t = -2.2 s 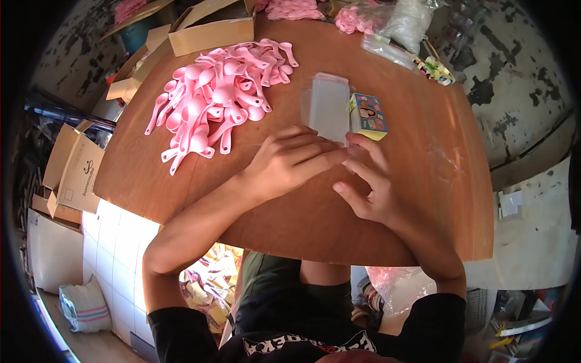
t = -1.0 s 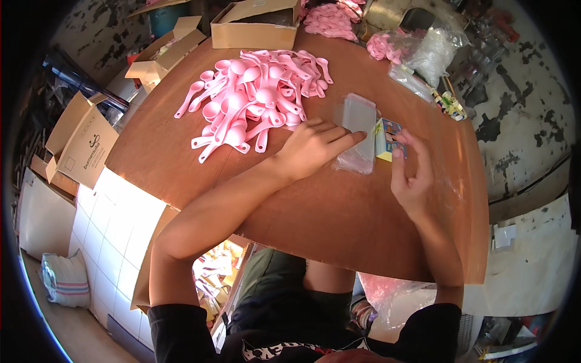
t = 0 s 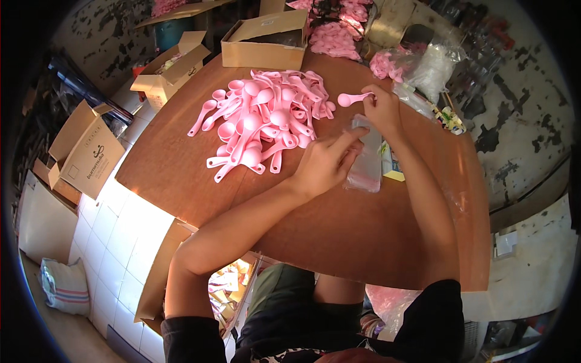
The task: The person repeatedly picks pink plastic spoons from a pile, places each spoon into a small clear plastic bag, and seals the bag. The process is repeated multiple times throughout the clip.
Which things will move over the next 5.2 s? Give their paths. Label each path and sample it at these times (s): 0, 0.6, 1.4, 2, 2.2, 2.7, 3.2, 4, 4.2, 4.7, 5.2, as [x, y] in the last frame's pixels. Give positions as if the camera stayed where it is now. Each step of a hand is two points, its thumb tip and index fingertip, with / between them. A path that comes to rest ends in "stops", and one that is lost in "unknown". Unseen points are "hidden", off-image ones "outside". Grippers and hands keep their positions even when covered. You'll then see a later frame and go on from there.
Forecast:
pink plastic spoon: [355, 98] [392, 161] [414, 138] [380, 161] [378, 180] [380, 183] [383, 182] [363, 160] [368, 159] [371, 162] [379, 175]
clear plastic bag: hidden [349, 194] [366, 191] [367, 187] [361, 198] [361, 201] [371, 198] [360, 174] [364, 171] [365, 175] [373, 188]
printed card with yellow back: hidden [341, 201] [355, 201] [358, 199] [347, 213] [346, 217] [356, 216] [344, 201] [350, 198] [350, 202] [363, 206]
left hand: [355, 153]/[369, 136] [372, 181]/[372, 143] [371, 175]/[373, 173] [376, 169]/[380, 153] [373, 181]/[376, 154] [375, 189]/[381, 153] [377, 183]/[388, 151] [364, 161]/[361, 133] [370, 158]/[366, 131] [370, 166]/[369, 138] [376, 178]/[376, 144]
right hand: [367, 96]/[365, 89] [411, 134]/[403, 123] [434, 120]/[437, 112] [388, 152]/[391, 146] [391, 152]/[395, 146] [400, 157]/[400, 149] [421, 157]/[418, 156] [490, 218]/[483, 223] unknown

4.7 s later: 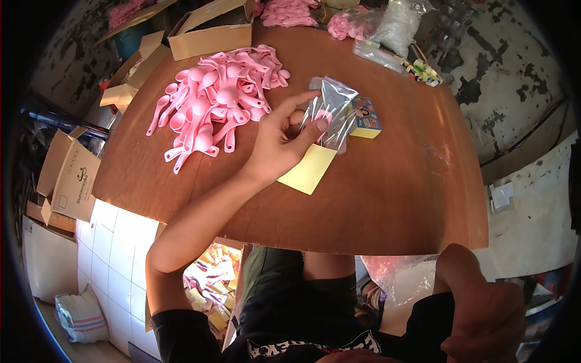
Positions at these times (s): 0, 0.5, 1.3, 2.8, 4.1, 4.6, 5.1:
pink plastic spoon: [321, 121] [330, 132] [336, 133] [334, 152] [333, 150] [334, 145] hidden
clear plastic bag: [320, 136] [328, 149] [340, 146] [337, 171] [336, 171] [334, 168] [241, 290]
printed card with yellow back: [309, 168] [321, 170] [333, 164] [335, 183] [336, 180] [334, 178] [240, 293]
left hand: [323, 125]/[318, 97] [330, 136]/[325, 101] [338, 150]/[338, 133] [324, 139]/[331, 127] [321, 148]/[329, 140] [323, 159]/[330, 132] [242, 285]/[254, 272]

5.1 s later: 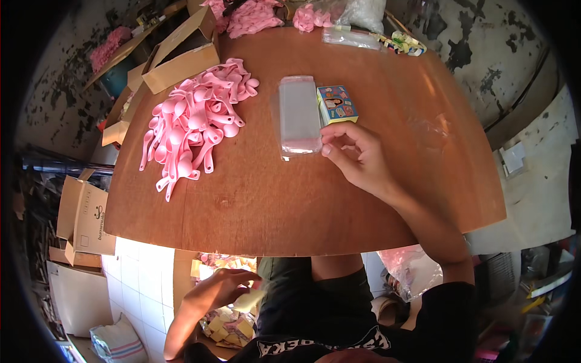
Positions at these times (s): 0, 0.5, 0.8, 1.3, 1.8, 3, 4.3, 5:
clear plastic bag: [299, 116] [299, 116] [300, 127] [300, 118] [283, 128] [289, 141] [292, 165] [285, 175]
printed card with yellow back: [338, 102] [338, 102] [338, 102] [338, 102] [338, 102] [342, 121] [304, 152] [292, 172]
left hand: [250, 292]/[259, 279] [289, 297]/[299, 285] [281, 139]/[290, 121] [277, 131]/[278, 122] [280, 133]/[282, 126] [289, 142]/[293, 142] [300, 162]/[306, 146] [303, 161]/[306, 138]
right hand: [327, 146]/[325, 132] [308, 170]/[305, 141] [315, 163]/[308, 135] [352, 124]/[345, 105] [314, 177]/[304, 164] [368, 121]/[364, 114] [335, 142]/[333, 135] [316, 173]/[306, 154]

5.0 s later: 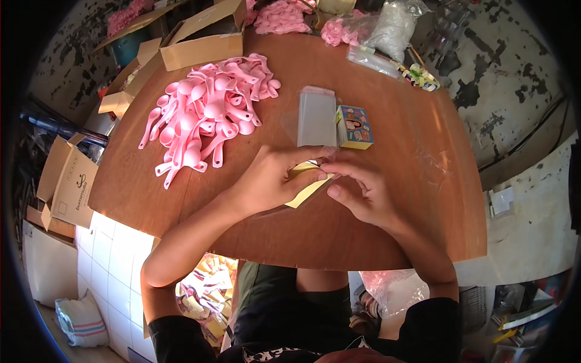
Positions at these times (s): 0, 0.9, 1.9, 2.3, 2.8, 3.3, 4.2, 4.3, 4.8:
clear plastic bag: [300, 186] [306, 191] [317, 188] [320, 191] [307, 181] [299, 188] [295, 189] [292, 188] [292, 193]
printed card with yellow back: [307, 184] [291, 206] [303, 206] [304, 209] [303, 194] [294, 198] [286, 198] [284, 196] [281, 204]
pink plastic spoon: hidden hidden hidden hidden [325, 100] [361, 161] [339, 170] [346, 164] [356, 150]
left hand: [320, 175]/[326, 153] [337, 177]/[342, 152] [329, 191]/[337, 181] [330, 194]/[343, 181] [326, 162]/[332, 164] [321, 167]/[322, 169] [316, 165]/[317, 166] [314, 164]/[314, 165] [319, 173]/[316, 174]
right hand: [330, 189]/[323, 169] [330, 183]/[321, 177] [329, 124]/[326, 112] [262, 102]/[257, 94] [351, 92]/[348, 88] [389, 136]/[379, 135] [370, 147]/[357, 145] [378, 142]/[364, 140] [390, 133]/[380, 130]

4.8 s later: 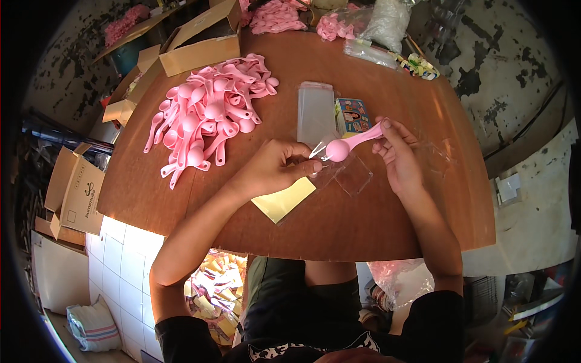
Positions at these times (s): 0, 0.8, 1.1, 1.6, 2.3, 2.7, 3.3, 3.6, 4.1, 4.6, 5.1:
clear plastic bag: [293, 187] [301, 176] [304, 158] [333, 113] [303, 186] [296, 211] [316, 207] [315, 208] [311, 216] [315, 216] [324, 186]
printed card with yellow back: [283, 198] [293, 185] [294, 177] [317, 129] [294, 208] [283, 229] [295, 229] [300, 230] [298, 236] [296, 238] [314, 214]
pink plastic spoon: [355, 141] [333, 130] [319, 127] [349, 103] [299, 171] [302, 195] [306, 198] [308, 198] [312, 204] [309, 207] [309, 185]
left hand: [318, 166]/[316, 167] [319, 154]/[323, 149] [314, 144]/[318, 137] [300, 128]/[297, 104] [306, 140]/[317, 132] [313, 171]/[324, 165] [324, 174]/[333, 169] [322, 169]/[332, 157] [320, 184]/[332, 172] [319, 185]/[333, 173] [312, 157]/[321, 136]
right hand: [387, 122]/[377, 120] [347, 114]/[353, 103] [334, 109]/[342, 95] [363, 90]/[363, 80] [329, 131]/[323, 121] [335, 154]/[338, 153] [365, 156]/[370, 153] [356, 167]/[358, 159] [340, 171]/[340, 163] [356, 149]/[353, 155] [461, 137]/[453, 137]

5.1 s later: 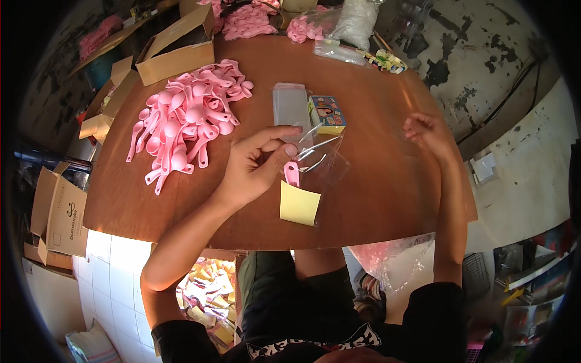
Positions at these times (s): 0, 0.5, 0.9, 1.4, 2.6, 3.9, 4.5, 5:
clear plastic bag: [306, 176] [302, 173] [301, 165] [298, 160] [302, 160] [305, 173] [304, 169] hidden
printed card with yellow back: [300, 203] [296, 200] [295, 193] [292, 182] [300, 170] [303, 182] [303, 177] hidden
pink plastic spoon: [292, 176] [290, 173] [289, 170] [287, 164] [294, 147] [296, 154] [294, 146] hidden
left hand: [293, 149]/[300, 131] [289, 146]/[293, 129] [287, 142]/[291, 126] [283, 144]/[276, 113] [290, 140]/[296, 134] [280, 148]/[294, 146] [293, 165]/[296, 136] [213, 302]/[218, 289]
right hand: [430, 122]/[423, 123] [465, 120]/[452, 109] [415, 123]/[413, 122] [308, 141]/[306, 126] [320, 140]/[316, 136] [330, 150]/[324, 147] [321, 158]/[320, 132] [334, 153]/[331, 146]

